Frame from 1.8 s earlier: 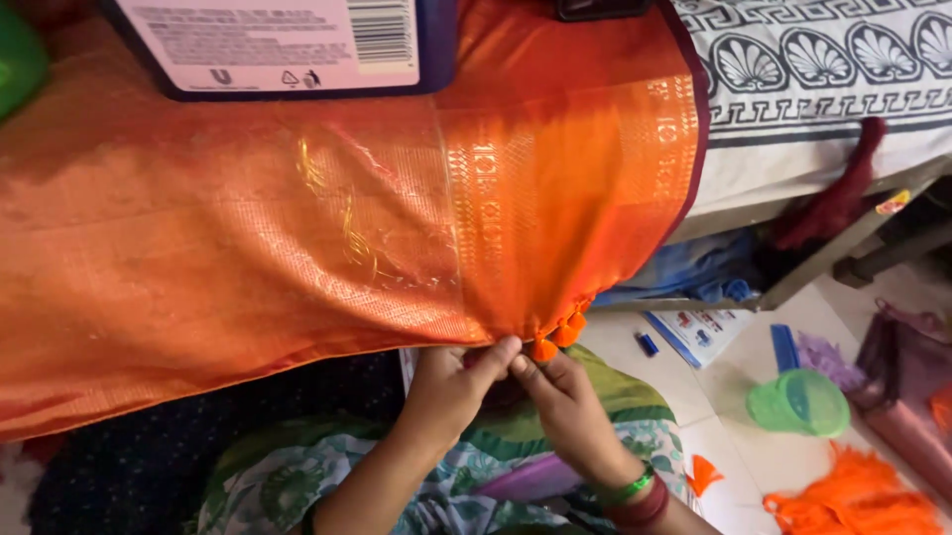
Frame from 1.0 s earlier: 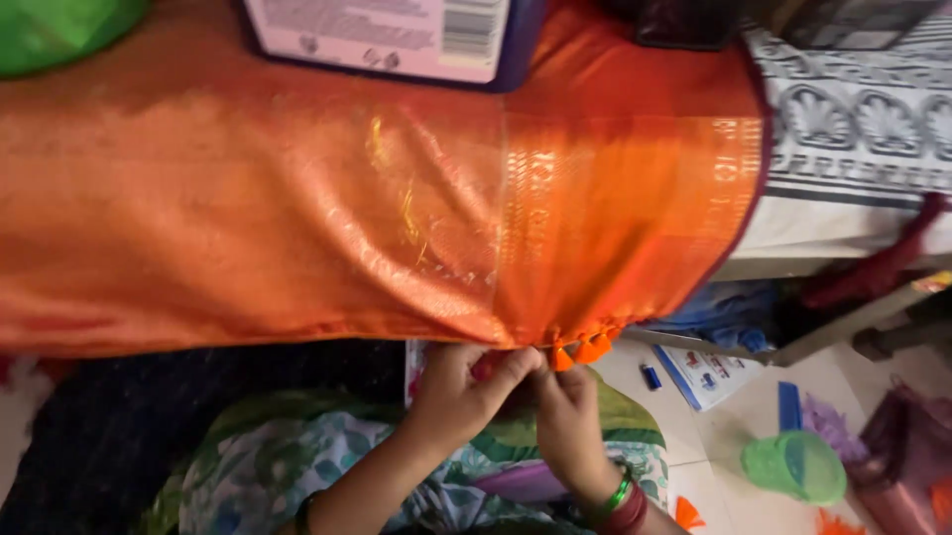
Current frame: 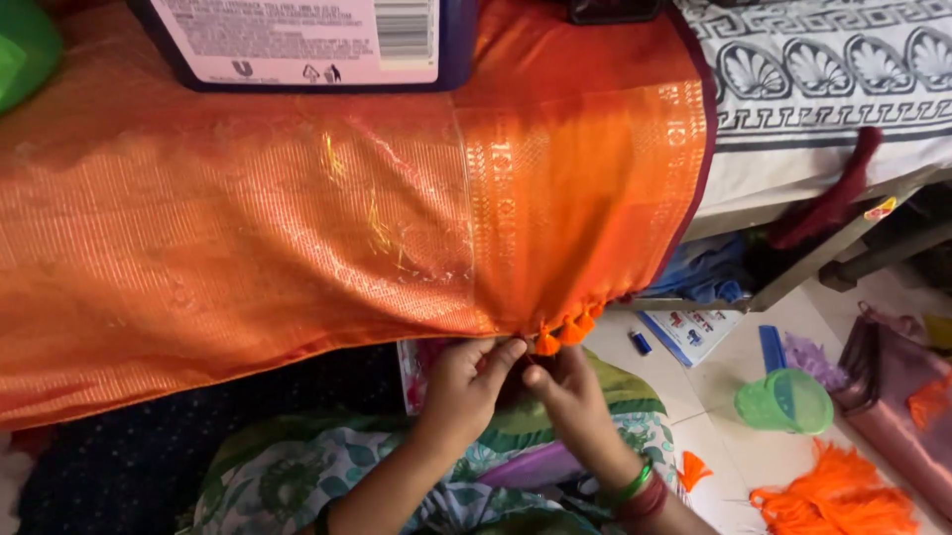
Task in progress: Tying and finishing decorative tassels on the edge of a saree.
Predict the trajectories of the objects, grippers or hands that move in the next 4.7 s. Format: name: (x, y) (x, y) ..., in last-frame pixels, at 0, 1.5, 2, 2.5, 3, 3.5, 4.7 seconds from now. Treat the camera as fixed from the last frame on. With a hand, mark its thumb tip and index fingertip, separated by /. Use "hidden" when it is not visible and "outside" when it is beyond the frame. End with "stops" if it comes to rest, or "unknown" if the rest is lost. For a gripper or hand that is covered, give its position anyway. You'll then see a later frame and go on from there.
thin gold thread: hidden hidden hidden hidden (544, 352) (544, 356) (533, 381)
orange silk saree: (372, 223) (350, 214) (342, 217) (343, 215) (403, 214) (397, 206) (399, 199)
left hand: (519, 348)/(527, 348) (538, 332)/(538, 331) (539, 333)/(540, 333) (544, 331)/(551, 322) (542, 331)/(549, 339) (507, 318)/(516, 318) (516, 313)/(530, 324)
right hand: (533, 365)/(525, 342) (540, 233)/(533, 223) (348, 155)/(307, 156) (432, 213)/(395, 208) (561, 391)/(555, 379) (764, 352)/(753, 357) (582, 412)/(602, 393)

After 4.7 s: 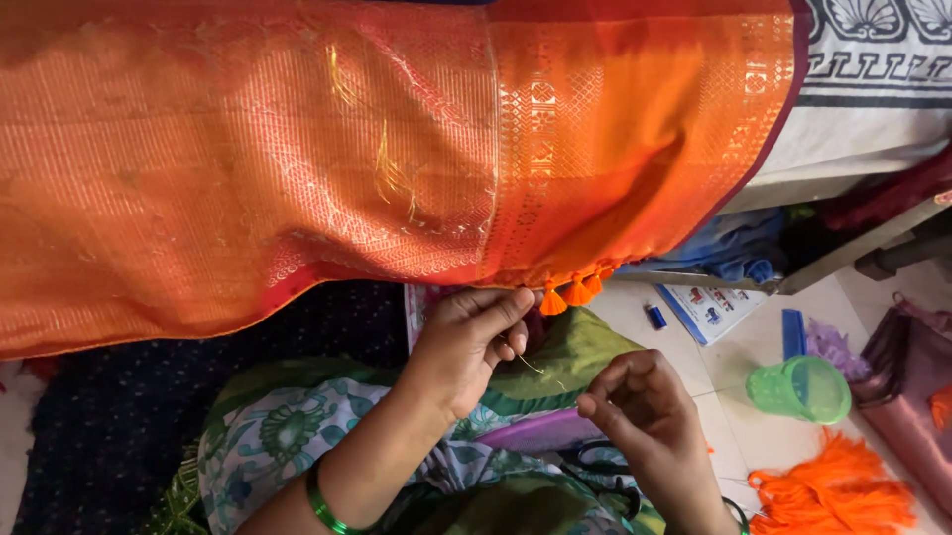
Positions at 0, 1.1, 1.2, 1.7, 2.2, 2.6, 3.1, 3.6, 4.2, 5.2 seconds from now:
maroon thread bundle: hidden (507, 361) (505, 354) (500, 353) (494, 352) (507, 366) (510, 366) (522, 364) (546, 355) (544, 337)
thin gold thread: (535, 369) hidden hidden hidden hidden hidden hidden hidden hidden (535, 298)
orange silk saree: (394, 156) (366, 143) (360, 139) (363, 151) (380, 153) (369, 162) (377, 145) (382, 161) (407, 152) (409, 154)
left hand: (521, 294)/(537, 306) (521, 319)/(524, 310) (518, 317)/(522, 312) (512, 328)/(509, 308) (501, 314)/(506, 313) (502, 328)/(502, 321) (524, 326)/(528, 322) (519, 334)/(522, 325) (551, 318)/(545, 308) (530, 310)/(520, 301)
right hand: (586, 404)/(610, 385) (555, 315)/(509, 310) (530, 321)/(490, 314) (523, 304)/(508, 287) (541, 324)/(537, 309) (504, 329)/(450, 305) (553, 330)/(546, 317) (597, 366)/(545, 338) (576, 321)/(548, 289) (555, 303)/(554, 307)

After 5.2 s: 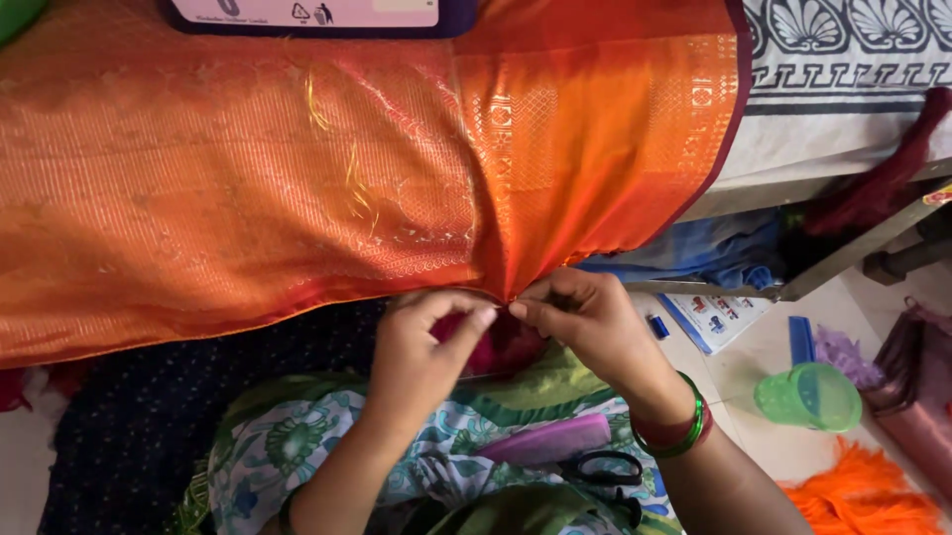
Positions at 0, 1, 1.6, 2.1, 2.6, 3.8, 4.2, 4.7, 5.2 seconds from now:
maroon thread bundle: (509, 342) (508, 338) (514, 351) (504, 370) (522, 351) (508, 345) (510, 347) (514, 344) (523, 350)
orange silk saree: (372, 171) (369, 162) (371, 168) (370, 167) (378, 163) (360, 165) (361, 167) (349, 157) (353, 154)
left hand: (492, 315)/(484, 307) (480, 306)/(476, 297) (510, 329)/(509, 317) (506, 326)/(502, 326) (509, 338)/(506, 338) (481, 330)/(499, 296) (495, 315)/(491, 307) (495, 297)/(486, 299) (513, 322)/(505, 314)
right hand: (520, 309)/(520, 313) (518, 313)/(520, 309) (547, 334)/(533, 320) (528, 335)/(505, 309) (539, 321)/(532, 311) (540, 323)/(540, 313) (544, 325)/(532, 312) (560, 326)/(534, 311) (546, 309)/(536, 293)

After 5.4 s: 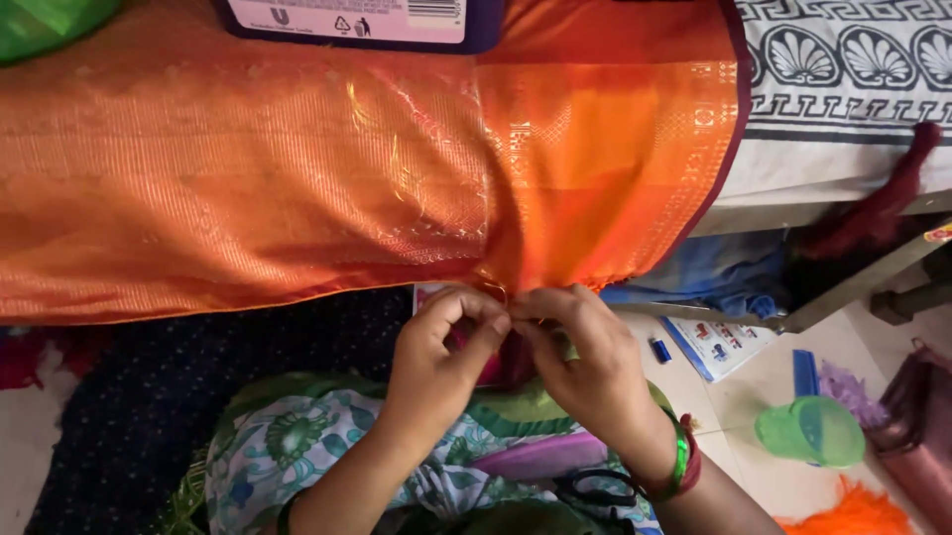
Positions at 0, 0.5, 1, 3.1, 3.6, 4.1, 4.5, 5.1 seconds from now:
black-handled scissors: (586, 490) (586, 490) (586, 490) hidden (643, 415) (649, 383) (711, 357) (636, 318)
maroon thread bundle: (513, 357) (514, 358) (516, 360) (535, 343) (526, 350) (507, 325) (522, 319) (524, 324)
thin gold thread: hidden hidden (541, 328) hidden (515, 297) hidden hidden hidden
orange silk saree: (379, 171) (356, 174) (393, 155) (412, 168) (364, 213) stops
left hand: (502, 323)/(500, 323) (511, 333)/(499, 323) (522, 341)/(513, 332) (539, 296)/(527, 302) (497, 299)/(488, 302) (489, 280)/(486, 275) (535, 285)/(539, 281) (527, 302)/(539, 302)
right hand: (530, 323)/(533, 291) (535, 327)/(524, 309) (583, 315)/(586, 300) unknown

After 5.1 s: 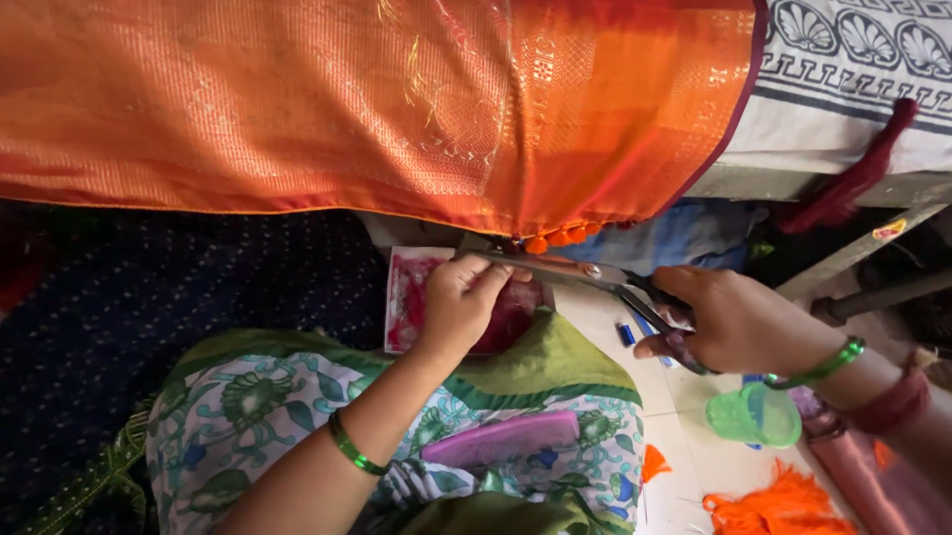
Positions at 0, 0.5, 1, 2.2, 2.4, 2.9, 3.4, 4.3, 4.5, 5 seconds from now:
pink plastic comb: (498, 438) (498, 438) (489, 423) (498, 414) (498, 414) (498, 414) (498, 414) (585, 447) (686, 419) (675, 399)
black-handled scissors: (613, 282) (592, 359) (569, 463) stops
maroon thread bundle: (503, 290) (439, 354) (386, 409) (545, 300) (567, 306) (634, 326) (671, 347) (724, 378) (617, 389) (605, 394)
left hand: (507, 268)/(519, 270) (471, 347)/(480, 355) (333, 446)/(350, 456) (372, 313)/(353, 299) (470, 346)/(469, 273) (444, 347)/(438, 342) (534, 363)/(539, 347) (678, 350)/(678, 347) (583, 396)/(584, 396) (554, 404)/(553, 409)
right hand: (638, 358)/(659, 299) (623, 413)/(642, 382) (557, 418)/(549, 415) (548, 287)/(545, 279) (465, 313)/(465, 303) (710, 292)/(716, 283) (553, 344)/(558, 335) (631, 464)/(626, 445) (684, 464)/(691, 460) (663, 428)/(664, 428)

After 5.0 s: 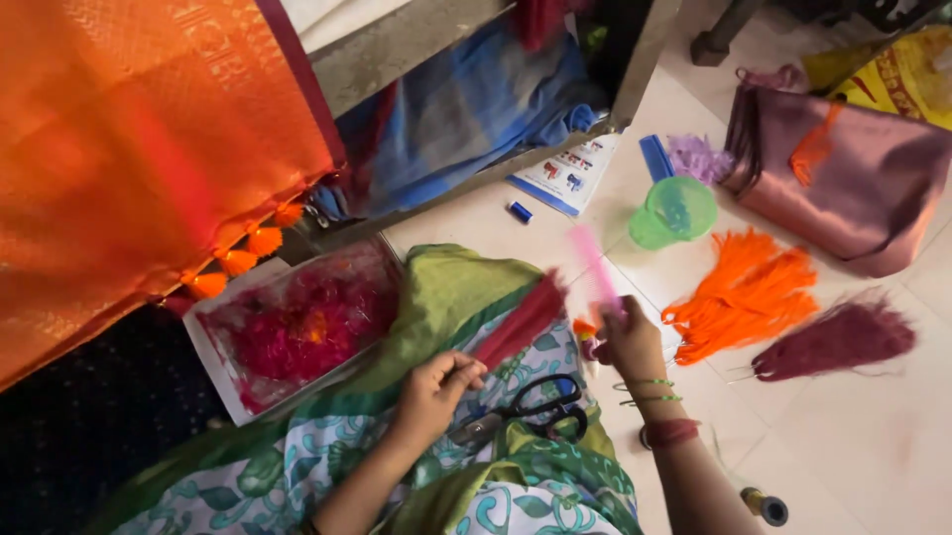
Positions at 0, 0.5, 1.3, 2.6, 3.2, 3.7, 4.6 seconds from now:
pink plastic comb: (598, 276) (561, 288) (600, 276) (412, 458) stops
maroon thread bundle: (521, 324) (509, 336) (497, 334) hidden (352, 376) (327, 369) (285, 357)
orange silk saree: (141, 163) (141, 163) (141, 163) (141, 163) (141, 163) (141, 163) (139, 243)
left hand: (474, 370)/(479, 373) (454, 378)/(458, 383) (435, 378)/(442, 380) (312, 382)/(313, 375) (360, 411)/(354, 414) (256, 323)/(251, 296) (204, 376)/(213, 358)
right hand: (603, 311)/(607, 307) (597, 330)/(594, 322) (610, 312)/(610, 311) (491, 388)/(477, 373) (418, 232)/(399, 232) (483, 241)/(476, 229) (312, 342)/(301, 335)

